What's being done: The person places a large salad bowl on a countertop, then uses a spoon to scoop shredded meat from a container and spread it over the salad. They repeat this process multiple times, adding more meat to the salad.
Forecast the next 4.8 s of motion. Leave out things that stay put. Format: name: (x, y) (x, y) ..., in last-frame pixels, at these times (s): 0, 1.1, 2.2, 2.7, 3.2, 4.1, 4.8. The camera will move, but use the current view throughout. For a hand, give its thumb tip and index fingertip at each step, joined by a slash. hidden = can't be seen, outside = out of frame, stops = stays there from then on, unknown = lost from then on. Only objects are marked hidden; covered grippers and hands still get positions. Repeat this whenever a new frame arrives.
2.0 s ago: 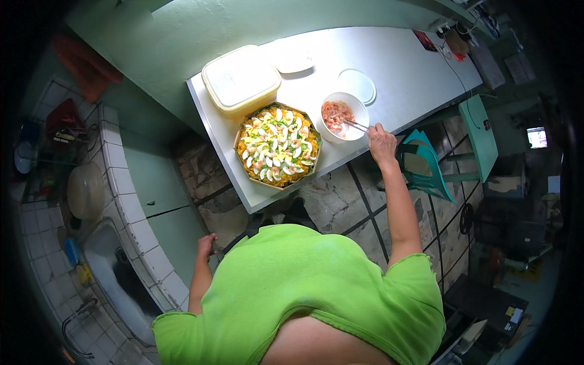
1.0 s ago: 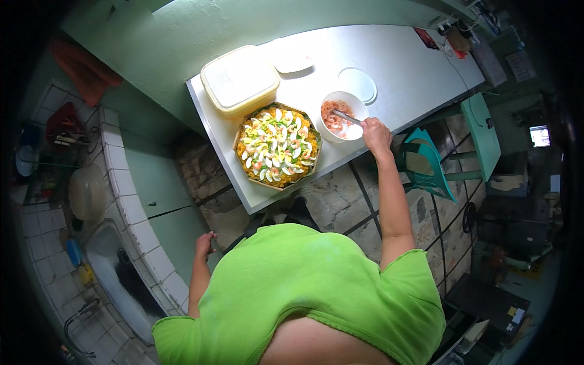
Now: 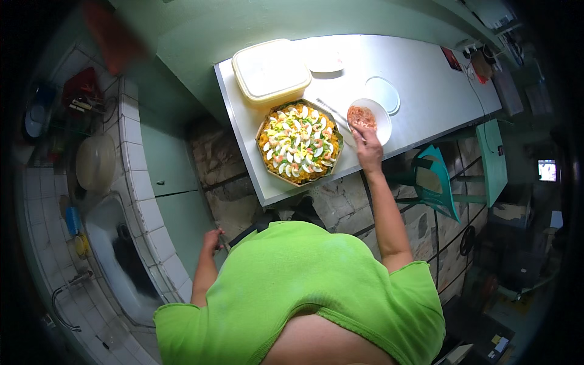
metal tongs: (338, 116) (450, 85) (319, 117) (320, 120) (314, 118) (326, 125) (309, 79)
round translucent white lid: (381, 96) (405, 89) (373, 122) stops
hinged lid of yellow plastic container: (271, 69) (271, 69) (271, 69) (271, 69) (271, 69) (272, 67) (256, 29)
left hand: (221, 227)/(223, 232) (247, 249)/(250, 251) (204, 221)/(208, 221) (194, 189)/(198, 191) (196, 202)/(200, 205) (261, 97)/(263, 92) (222, 43)/(219, 35)
right hand: (358, 132)/(359, 126) (428, 93)/(425, 94) (334, 125)/(337, 125) (332, 130)/(337, 130) (327, 131)/(329, 128) (341, 147)/(341, 142) (318, 83)/(323, 85)

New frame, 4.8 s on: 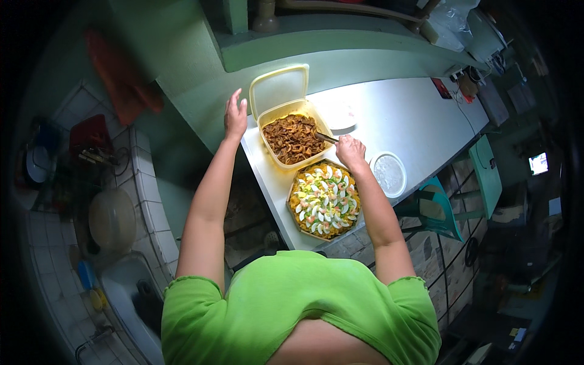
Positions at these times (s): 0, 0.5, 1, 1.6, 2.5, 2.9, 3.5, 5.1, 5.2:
metal tongs: (329, 139) (337, 181) (327, 145) (336, 186) (294, 145) (307, 146) (312, 146) (333, 178) (337, 168)
left hand: (244, 102)/(240, 91) (231, 246)/(231, 243) (223, 251)/(223, 250) (219, 263)/(220, 261) (220, 266)/(221, 264) (221, 266)/(222, 265) (223, 266)/(224, 264) (222, 256)/(224, 255) (222, 255)/(224, 253)
right hand: (338, 143)/(342, 143) (352, 187)/(355, 186) (345, 153)/(348, 155) (352, 194)/(353, 192) (307, 150)/(312, 150) (318, 150)/(324, 151) (322, 148)/(326, 149) (353, 185)/(353, 186) (356, 179)/(355, 179)

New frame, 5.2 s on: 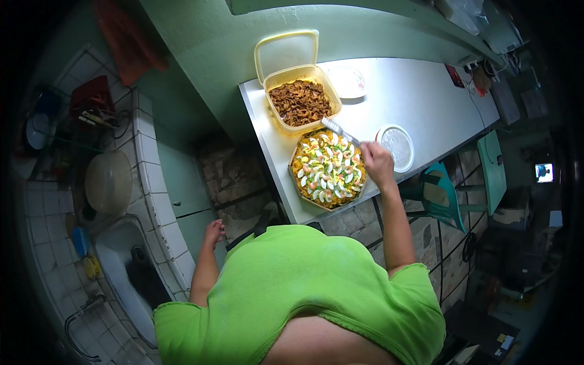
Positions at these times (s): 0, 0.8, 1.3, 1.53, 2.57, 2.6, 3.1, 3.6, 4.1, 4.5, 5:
metal tongs: (344, 134) (335, 112) (365, 159) (372, 149) (365, 146) (365, 147) (369, 143) (364, 155) (369, 155) stops
right hand: (363, 147)/(362, 148) (352, 117)/(353, 118) (382, 166)/(383, 170) (388, 156)/(389, 160) (380, 150)/(383, 153) (380, 151)/(383, 154) (384, 149)/(387, 152) (373, 164)/(379, 165) (376, 165)/(381, 167) stops

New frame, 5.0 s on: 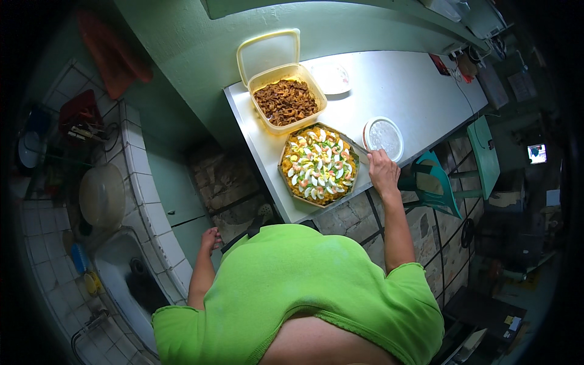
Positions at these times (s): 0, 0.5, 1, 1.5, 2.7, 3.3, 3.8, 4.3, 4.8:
metal tongs: (359, 148) (356, 150) (357, 151) (355, 151) (363, 155) (354, 150) (353, 152) (333, 101) (321, 83)
left hand: (215, 228)/(218, 227) (216, 229)/(218, 228) (215, 229)/(218, 227) (215, 228)/(217, 227) (214, 228)/(217, 227) (212, 228)/(214, 228) (214, 224)/(216, 223) (215, 227)/(218, 227) (215, 243)/(216, 242)
right hand: (369, 156)/(372, 159) (368, 155)/(371, 158) (370, 157)/(372, 161) (369, 159)/(372, 162) (378, 162)/(378, 164) (365, 163)/(365, 162) (368, 164)/(370, 163) (347, 111)/(351, 111) (334, 86)/(337, 88)

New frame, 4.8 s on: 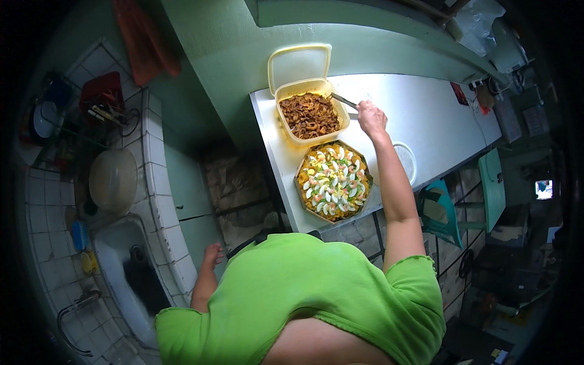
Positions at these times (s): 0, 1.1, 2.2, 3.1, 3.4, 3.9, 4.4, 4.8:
metal tongs: (346, 101) (343, 132) (316, 102) (311, 115) (304, 103) (310, 97) (324, 102) (340, 103)
left hand: (219, 243)/(220, 243) (223, 231)/(225, 230) (234, 244)/(235, 242) (242, 282)/(242, 279) (238, 275)/(238, 273) (236, 268)/(237, 267) (233, 256)/(234, 254) (237, 265)/(238, 264)
right hand: (358, 107)/(360, 109) (361, 142)/(361, 140) (328, 103)/(330, 104) (323, 109)/(327, 111) (314, 102)/(316, 103) (323, 96)/(327, 99) (336, 103)/(339, 105) (355, 107)/(355, 109)

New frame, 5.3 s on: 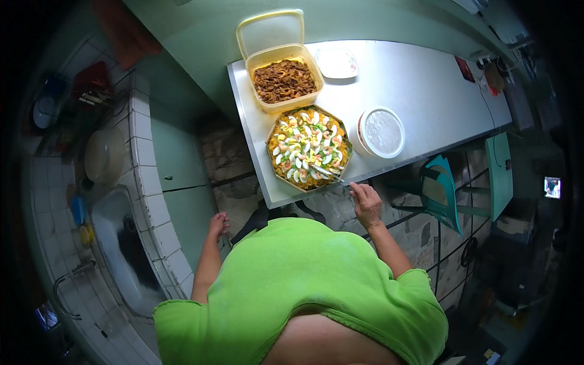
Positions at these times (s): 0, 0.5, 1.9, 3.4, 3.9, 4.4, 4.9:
metal tongs: (334, 177) (344, 167) (350, 188) (325, 87) (358, 154) (341, 94) (306, 77)
left hand: (224, 214)/(227, 213) (225, 218)/(227, 218) (226, 199)/(228, 199) (220, 227)/(223, 226) (221, 206)/(225, 205) (221, 217)/(223, 216) (220, 230)/(223, 230)
right hand: (352, 192)/(353, 183) (362, 183)/(362, 176) (361, 201)/(364, 193) (343, 90)/(346, 92) (376, 158)/(378, 160) (361, 105)/(359, 106) (316, 78)/(320, 80)

